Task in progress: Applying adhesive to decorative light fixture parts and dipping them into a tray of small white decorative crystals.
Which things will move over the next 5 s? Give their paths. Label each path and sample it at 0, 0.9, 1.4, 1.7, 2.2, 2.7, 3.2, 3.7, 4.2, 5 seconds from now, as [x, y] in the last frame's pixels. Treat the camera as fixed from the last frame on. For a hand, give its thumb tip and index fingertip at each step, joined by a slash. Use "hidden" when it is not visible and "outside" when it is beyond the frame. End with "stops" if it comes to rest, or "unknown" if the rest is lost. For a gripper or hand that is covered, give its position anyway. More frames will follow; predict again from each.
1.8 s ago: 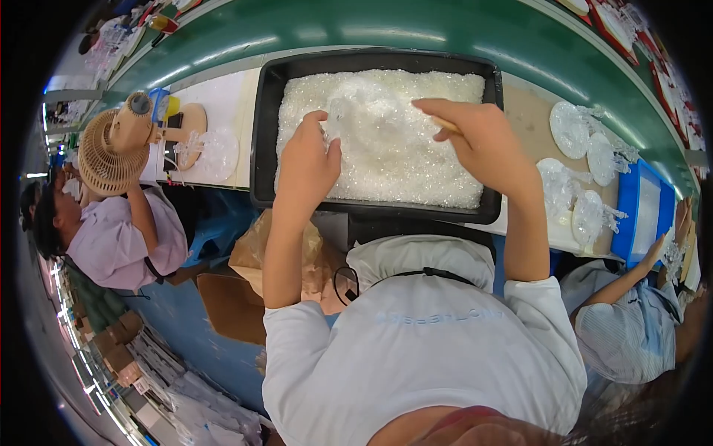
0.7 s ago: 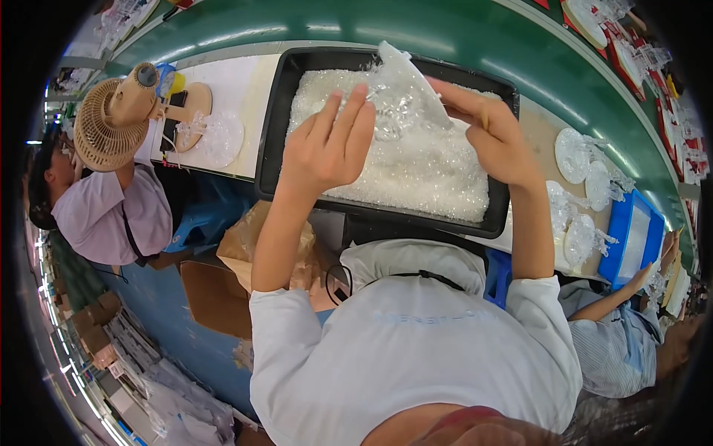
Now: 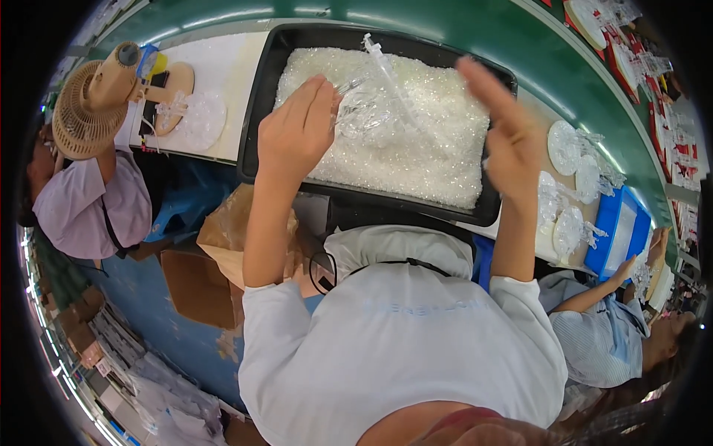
clear figurine on round base: [379, 106] [396, 104] [379, 95] [366, 99] [371, 108] [389, 128] [401, 141] [384, 114] [375, 92] [414, 77]
thin wooden glue brush: hidden hidden hidden [525, 88] [520, 104] [490, 112] [510, 79] [519, 76] [507, 87] [540, 110]
left hand: [335, 91]/[330, 83] [346, 89]/[343, 79] [328, 92]/[336, 76] [304, 112]/[325, 86] [313, 117]/[331, 90] [337, 118]/[350, 101] [350, 125]/[362, 106] [337, 113]/[345, 95] [328, 105]/[332, 84] [361, 71]/[357, 61]
right hand: [486, 137]/[457, 72] [455, 153]/[420, 71] [504, 98]/[525, 52] [501, 90]/[555, 42] [533, 88]/[502, 59] [471, 97]/[473, 91] [469, 66]/[466, 65] [465, 65]/[462, 64] [503, 85]/[498, 81] [523, 103]/[564, 69]

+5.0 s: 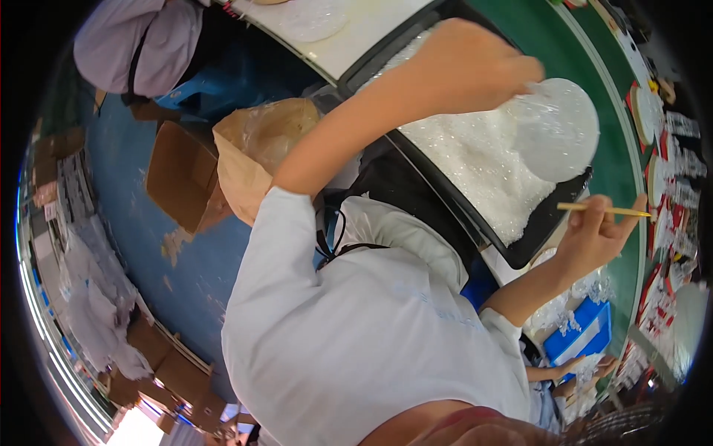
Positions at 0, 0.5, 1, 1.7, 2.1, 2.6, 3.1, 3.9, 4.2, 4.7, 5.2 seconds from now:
clear figurine on round base: [551, 125] [548, 98] [552, 123] [562, 128] [560, 130] [565, 137] [566, 140] [564, 139] [563, 141] stops
thin wooden glue brush: [607, 210] [607, 270] [560, 222] [530, 215] [524, 204] [535, 198] [544, 215] [563, 224] [559, 222] [550, 226] [546, 216]
left hand: [515, 87]/[521, 79] [544, 74]/[545, 71] [554, 90]/[555, 76] [555, 101]/[560, 89] [547, 111]/[555, 99] [543, 123]/[558, 114] [542, 129]/[557, 119] [542, 113]/[561, 108] [538, 116]/[559, 111] [547, 123]/[558, 109] [531, 135]/[559, 130]
right hand: [604, 198]/[636, 195] [604, 277]/[613, 240] [555, 222]/[562, 217] [529, 216]/[533, 214] [512, 209]/[532, 193] [529, 197]/[545, 193] [535, 200]/[552, 191] [556, 218]/[570, 215] [555, 217]/[566, 213] [536, 215]/[555, 213] [533, 213]/[551, 215]

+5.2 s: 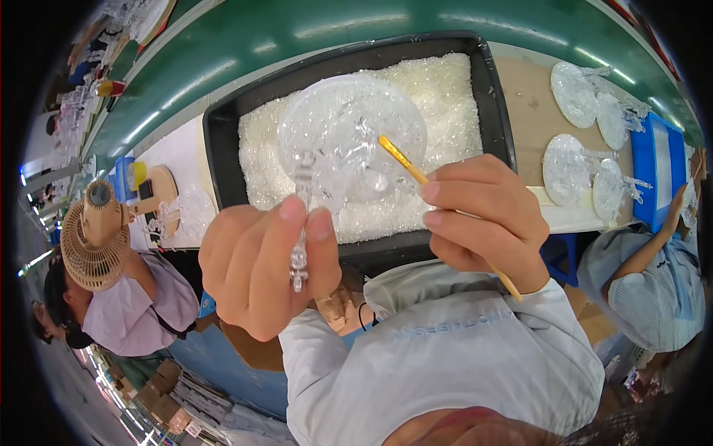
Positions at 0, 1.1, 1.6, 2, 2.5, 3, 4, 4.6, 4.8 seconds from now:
clear figurine on round base: [350, 145] [343, 177] [347, 188] [341, 195] [337, 203] [338, 208] [339, 180] [351, 148] [354, 151]
thin wooden glue brush: [448, 210] [478, 214] [504, 230] [509, 241] [498, 236] [495, 245] [488, 243] [465, 207] [484, 213]
left hand: [310, 202]/[289, 194] [328, 288]/[310, 290] [323, 310]/[293, 310] [313, 318]/[277, 315] [309, 325]/[274, 323] [299, 322]/[261, 323] [280, 290]/[246, 291] [293, 216]/[262, 212] [292, 192]/[265, 184]
right hand: [435, 218]/[442, 213] [464, 263]/[494, 241] [491, 287]/[516, 257] [501, 284]/[517, 263] [489, 265]/[507, 260] [487, 272]/[505, 268] [478, 277]/[491, 265] [466, 229]/[477, 225] [469, 223]/[483, 219]

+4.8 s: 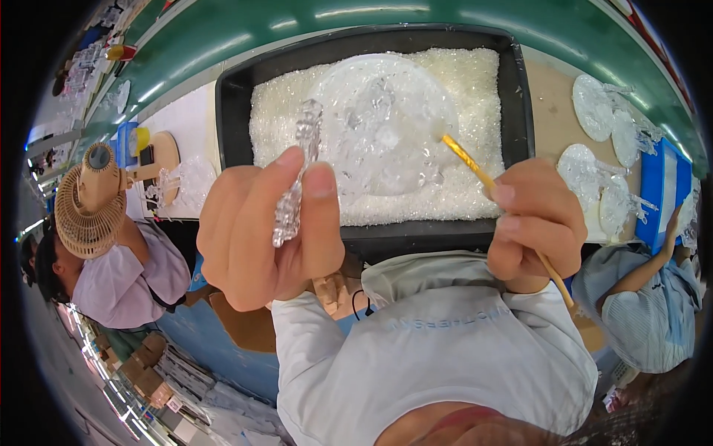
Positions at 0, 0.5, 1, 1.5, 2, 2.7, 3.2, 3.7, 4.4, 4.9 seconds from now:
clear figurine on round base: [379, 128] [373, 125] [366, 127] [435, 114] [571, 88] [545, 84] stops
thin wooden glue brush: [507, 206] [449, 238] [472, 238] [549, 294] [623, 286] [598, 258] [516, 217] [514, 193] [495, 149] [475, 155]
clear figurine on round base: [189, 182] [189, 182] [189, 182] [189, 182] [189, 182] [189, 182] [192, 183] [154, 179] [372, 83] [370, 79]
left hand: [312, 161]/[287, 148] [321, 141]/[290, 131] [303, 105]/[287, 102] [383, 10]/outside [599, 51]/[581, 37] [517, 68]/[491, 52] [168, 167]/[162, 158] [136, 171]/[130, 172] [355, 73]/[341, 64] [348, 77]/[335, 70]
right hand: [489, 215]/[508, 212] [443, 239]/[448, 235] [452, 216]/[456, 221] [542, 288]/[562, 294] [623, 273]/[625, 258] [596, 223]/[575, 187] [529, 210]/[474, 164] [497, 182]/[496, 171] [469, 136]/[471, 131] [460, 146]/[461, 140]

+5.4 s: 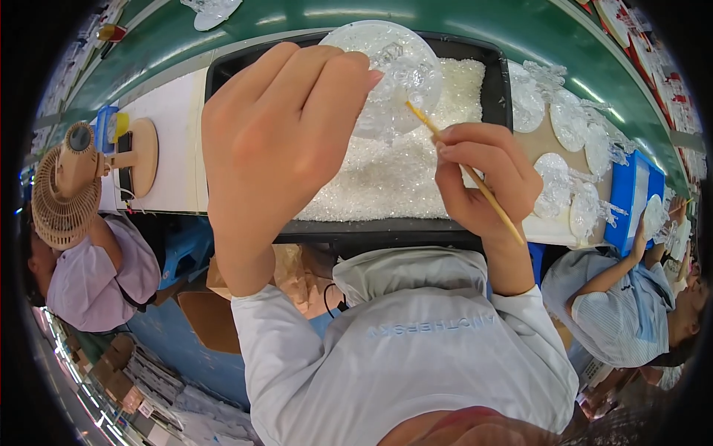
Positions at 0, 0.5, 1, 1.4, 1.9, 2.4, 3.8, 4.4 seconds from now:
thin wooden glue brush: [466, 165] [473, 164] [462, 178] [468, 176] [459, 187] [485, 195] hidden hidden
clear figurine on round base: [390, 78] [390, 80] [392, 82] [388, 81] [378, 83] [272, 103] [252, 93] [252, 93]
clear figurine on round base: [215, 11] [215, 11] [215, 11] [215, 11] [215, 11] [215, 11] [358, 142] [367, 138]
left hand: [356, 76]/[354, 67] [357, 77]/[351, 69] [354, 75]/[351, 69] [350, 74]/[346, 69] [335, 72]/[323, 69] [245, 64]/[230, 67] [355, 85]/[342, 84] [374, 89]/[382, 80]
right hand: [446, 150]/[448, 147] [451, 149]/[455, 148] [446, 159]/[447, 157] [448, 163]/[449, 161] [447, 170]/[448, 167] [469, 178]/[479, 181] [465, 112]/[461, 102] [456, 158]/[445, 138]

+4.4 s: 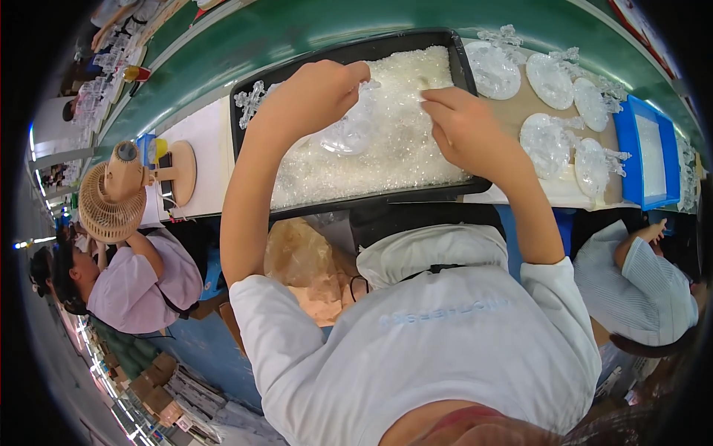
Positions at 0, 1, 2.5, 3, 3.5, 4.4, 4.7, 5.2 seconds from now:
thin wooden glue brush: hidden hidden [394, 171] [417, 92] [421, 101] [409, 160] [383, 169] [482, 149]
clear figurine on round base: [348, 120] [375, 117] [372, 110] [381, 112] [382, 112] [388, 103] [388, 103] [371, 96]
left hand: [352, 86]/[358, 78] [367, 92]/[369, 81] [360, 118]/[362, 99] [362, 112]/[358, 97] [362, 115]/[353, 103] [372, 116]/[368, 94] [386, 113]/[387, 86] [358, 83]/[333, 85]
right hand: [434, 128]/[421, 113] [439, 167]/[430, 159] [395, 177]/[382, 172] [412, 93]/[402, 84] [438, 120]/[429, 110] [413, 176]/[407, 167] [397, 178]/[390, 171] [493, 141]/[469, 143]

